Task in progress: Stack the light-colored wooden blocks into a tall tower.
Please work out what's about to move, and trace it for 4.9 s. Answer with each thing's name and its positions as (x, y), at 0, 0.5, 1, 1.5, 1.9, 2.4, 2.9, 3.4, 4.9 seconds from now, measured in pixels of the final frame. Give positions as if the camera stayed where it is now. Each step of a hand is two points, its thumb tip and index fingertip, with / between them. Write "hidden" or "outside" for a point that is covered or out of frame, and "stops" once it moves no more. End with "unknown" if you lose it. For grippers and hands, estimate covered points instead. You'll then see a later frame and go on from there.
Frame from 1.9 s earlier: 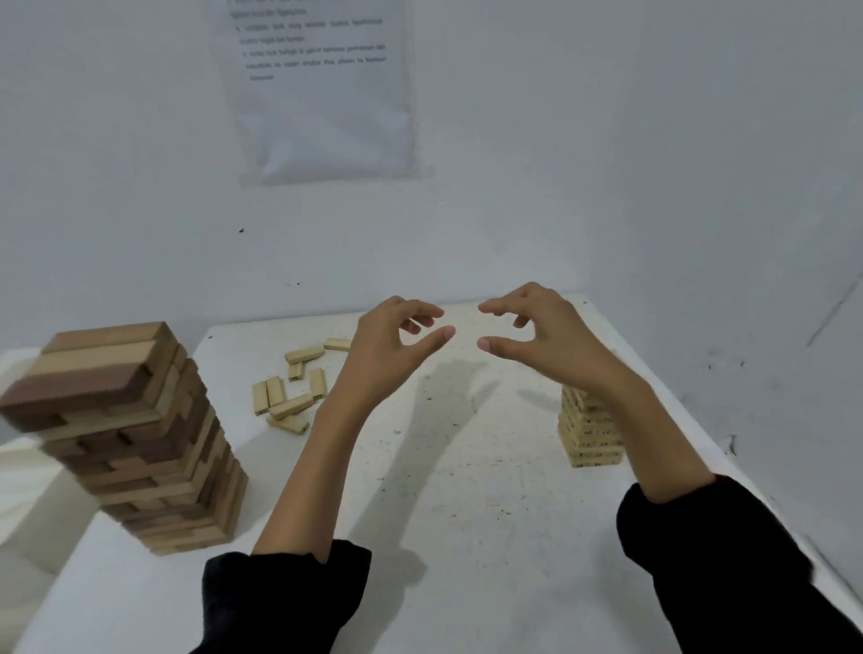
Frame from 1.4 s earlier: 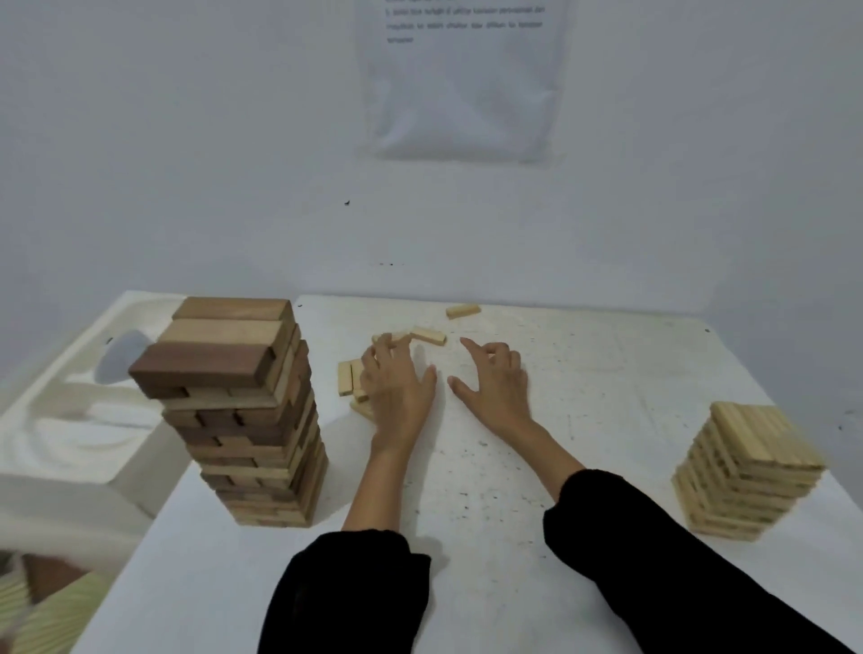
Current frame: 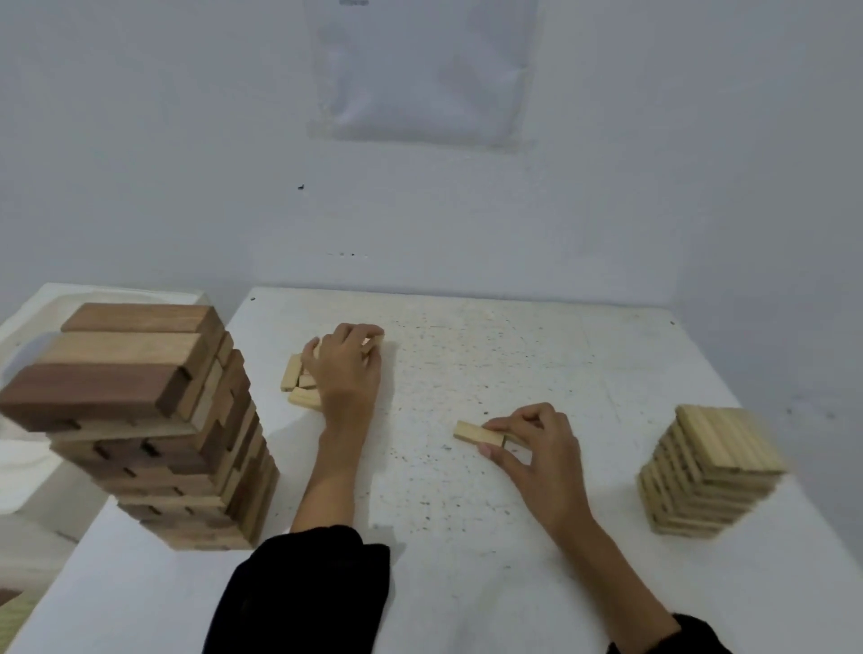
light wooden block: (479, 434) (537, 462) (505, 456) (488, 467) (484, 468) (491, 472) (490, 469) (491, 482) (722, 420)
light wooden block: hidden (562, 464) (545, 456) (506, 451) (490, 452) (493, 456) (489, 452) (490, 465) (714, 404)
light wooden block: (369, 342) (450, 413) (465, 486) (482, 489) (481, 484) (489, 489) (491, 487) (492, 498) (726, 440)
left hand: (371, 348)/(377, 335) (474, 410)/(456, 407) (479, 510)/(477, 476) (485, 499)/(484, 439) (488, 498)/(476, 433) (504, 538)/(457, 419) (494, 523)/(462, 414) (491, 516)/(477, 455) (765, 474)/(712, 404)
right hand: (478, 447)/(484, 425) (533, 473)/(534, 446) (503, 462)/(499, 439) (515, 447)/(497, 432) (516, 447)/(498, 433) (533, 522)/(524, 432) (508, 515)/(510, 421) (502, 518)/(498, 460) (787, 478)/(746, 399)

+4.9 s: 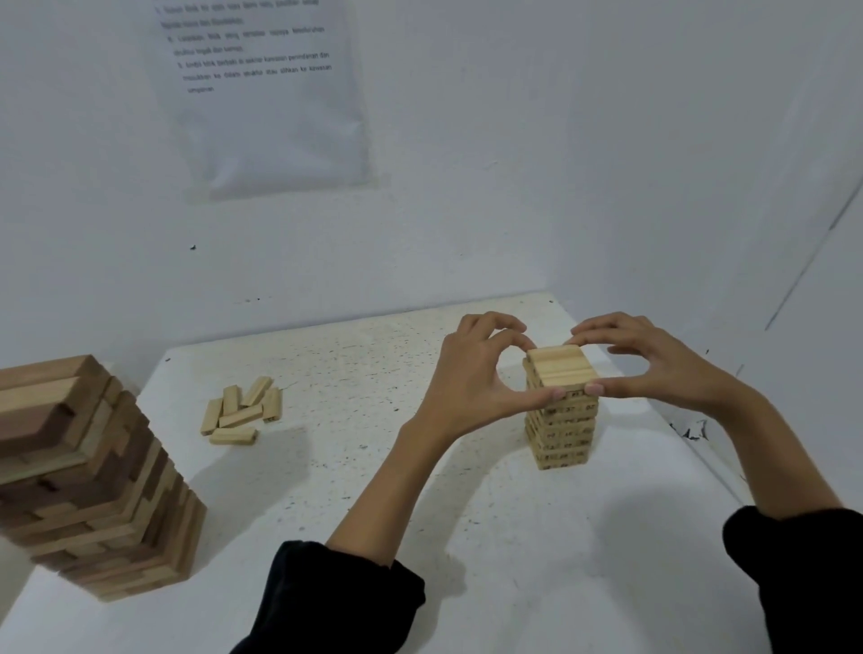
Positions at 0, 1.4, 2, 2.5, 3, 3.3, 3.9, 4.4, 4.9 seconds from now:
light wooden block: (561, 364) (579, 364) stops
light wooden block: (554, 353) (573, 351) stops
light wooden block: (569, 379) (591, 378) stops
light wooden block: (256, 391) (256, 391) (256, 391) (256, 391) (283, 392) (368, 418) (395, 457) (397, 466) (404, 467)
light wooden block: (271, 403) hidden (280, 399) (292, 384) (355, 406) (396, 421) (433, 447) (420, 473) (420, 472)
light wooden block: (240, 417) hidden hidden hidden hidden hidden (360, 435) (374, 466) (383, 468)
left hand: (567, 390)/(541, 351) (288, 410)/(283, 385) (284, 450)/(266, 432) (296, 461)/(266, 431) (282, 441)/(276, 434) (273, 448)/(273, 422) (357, 425)/(363, 432) (391, 496)/(390, 436) (406, 496)/(407, 436)
right hand: (585, 390)/(559, 341) (336, 402)/(333, 380) (272, 415)/(281, 401) (324, 395)/(281, 363) (294, 389)/(289, 380) (375, 423)/(373, 409) (413, 453)/(407, 420) (411, 502)/(405, 434) (409, 513)/(399, 436)

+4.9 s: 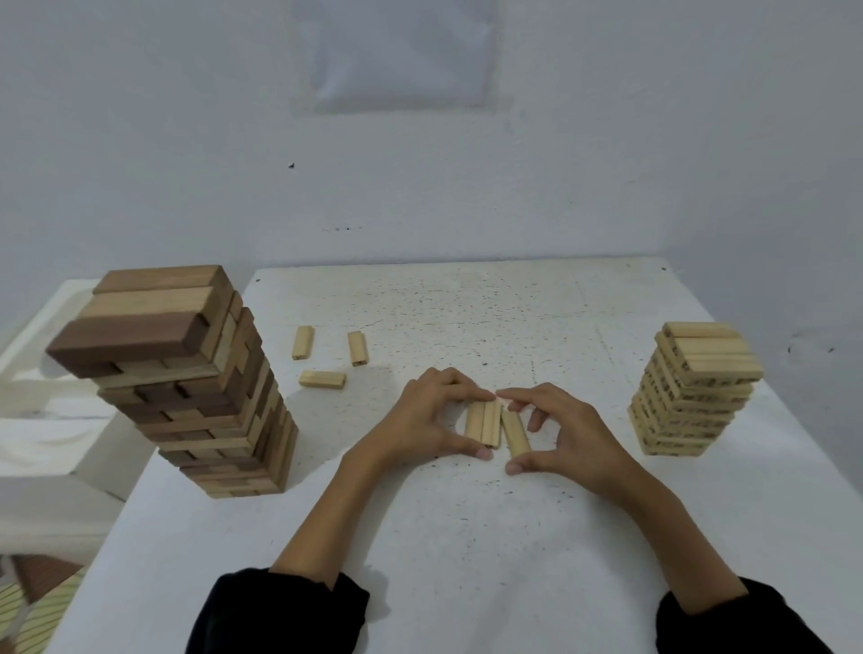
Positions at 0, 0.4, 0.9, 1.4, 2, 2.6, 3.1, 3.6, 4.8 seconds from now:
light wooden block: (492, 423) (491, 423) (489, 421) (549, 330) (721, 324) (721, 338) stops
light wooden block: (515, 433) (509, 428) (507, 422) (574, 332) (747, 325) (748, 339) stops
light wooden block: (475, 422) (475, 422) (471, 420) (525, 330) (697, 323) (699, 337) stops
light wooden block: (303, 341) (303, 341) (303, 341) (303, 341) (303, 341) (303, 341) (303, 341) (303, 341) (326, 336)
left hand: (496, 454)/(499, 393) (491, 454)/(486, 393) (490, 453)/(486, 398) (558, 364)/(546, 302) (741, 354)/(701, 297) (758, 368)/(704, 308) (672, 296)/(637, 276) (405, 348)/(384, 318) (356, 405)/(335, 357)
right hand: (499, 471)/(496, 393) (499, 467)/(494, 399) (493, 451)/(486, 396) (565, 369)/(541, 299) (760, 358)/(706, 295) (744, 375)/(719, 295) (734, 293)/(715, 251) (461, 348)/(456, 311) (357, 330)/(321, 325)

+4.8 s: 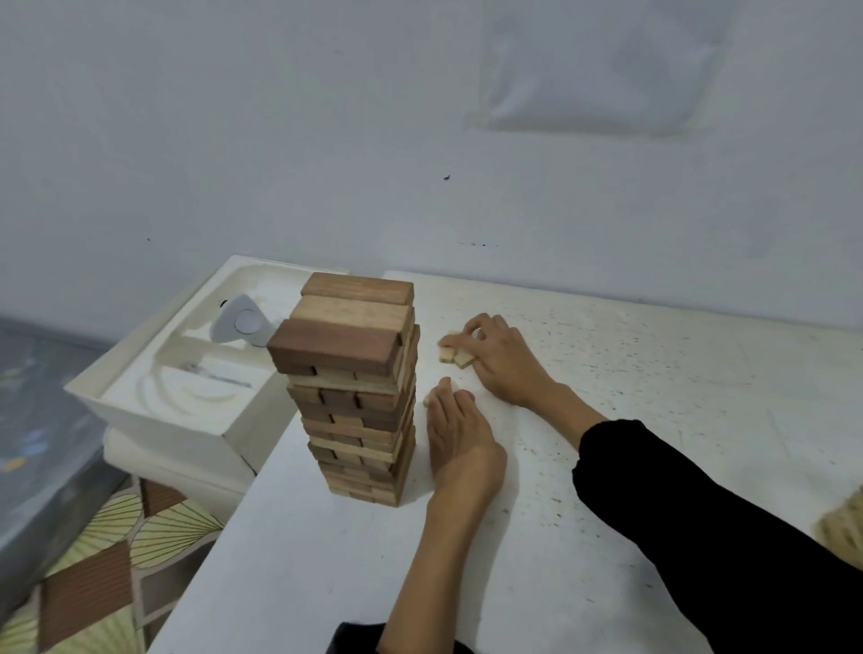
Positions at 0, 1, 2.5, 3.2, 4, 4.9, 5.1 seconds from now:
light wooden block: (465, 357) (646, 492) (621, 510) (615, 509) (610, 508) outside outside
light wooden block: (448, 351) (630, 470) (609, 482) (611, 488) (607, 489) outside outside
light wooden block: (431, 399) (571, 497) (606, 524) (617, 531) (612, 526) outside outside
left hand: (471, 431)/(456, 376) (591, 508)/(597, 479) (611, 538)/(591, 453) (665, 620)/(582, 450) (620, 552)/(603, 475) outside outside
right hand: (480, 351)/(443, 338) (611, 490)/(620, 451) (619, 561)/(617, 457) (630, 547)/(642, 508) (616, 543)/(608, 474) outside outside

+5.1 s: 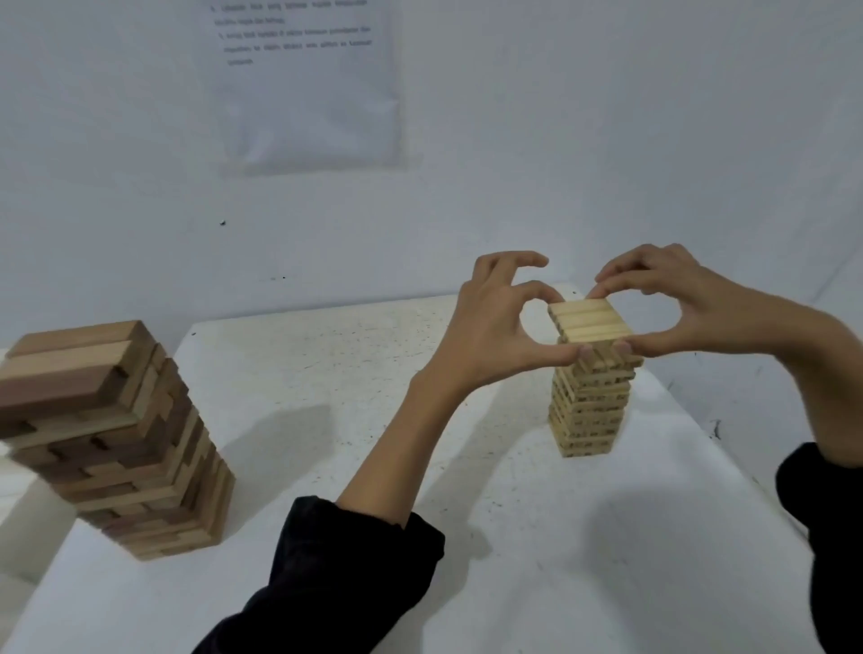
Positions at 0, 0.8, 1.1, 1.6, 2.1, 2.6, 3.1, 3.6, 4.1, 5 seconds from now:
light wooden block: (589, 320) (607, 338) stops
light wooden block: (581, 307) (599, 325) stops
light wooden block: (597, 333) (615, 352) stops
left hand: (586, 346)/(563, 303) (616, 364)/(585, 319) (507, 312)/(511, 309) (530, 395)/(560, 388) (600, 462)/(533, 370) (591, 459)/(547, 372) (610, 466)/(561, 374) (540, 392)/(583, 385) (538, 388)/(597, 380) (594, 376)/(552, 355)
right hand: (619, 349)/(583, 299) (630, 364)/(596, 316) (698, 306)/(662, 279) (643, 401)/(581, 386) (611, 434)/(610, 366) (591, 458)/(588, 385) (594, 443)/(590, 373) (638, 392)/(574, 385) (635, 389)/(587, 377) (647, 374)/(607, 349)

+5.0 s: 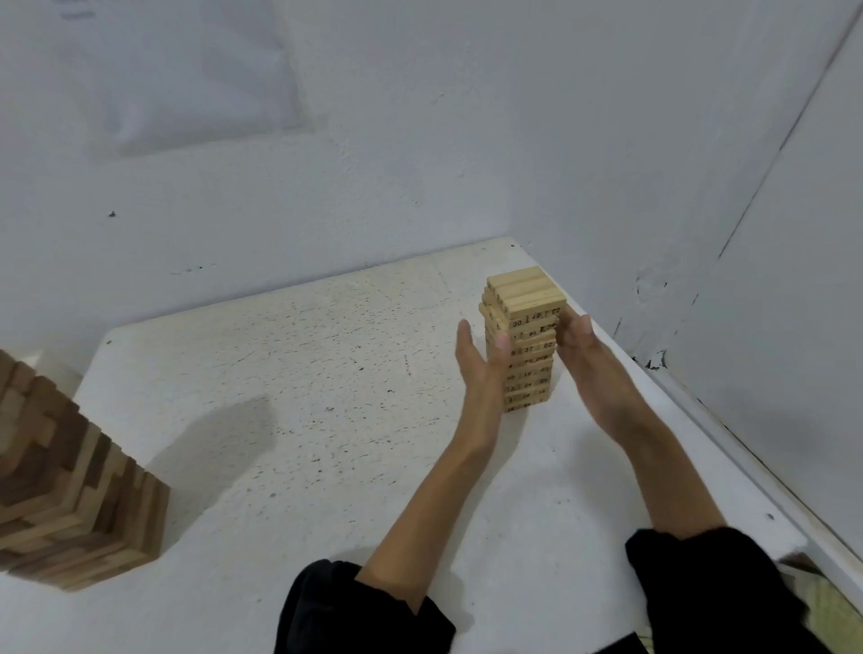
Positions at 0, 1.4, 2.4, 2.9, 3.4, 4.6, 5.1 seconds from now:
left hand: (516, 328)/(483, 312) (478, 317)/(511, 279) (528, 345)/(499, 288) (535, 342)/(501, 284) (481, 304)/(500, 272) (539, 315)/(491, 248) (542, 314)/(490, 255)
right hand: (569, 318)/(537, 299) (597, 305)/(526, 297) (540, 345)/(520, 289) (541, 340)/(521, 288) (592, 277)/(537, 263) (542, 330)/(525, 281) (539, 327)/(523, 285)

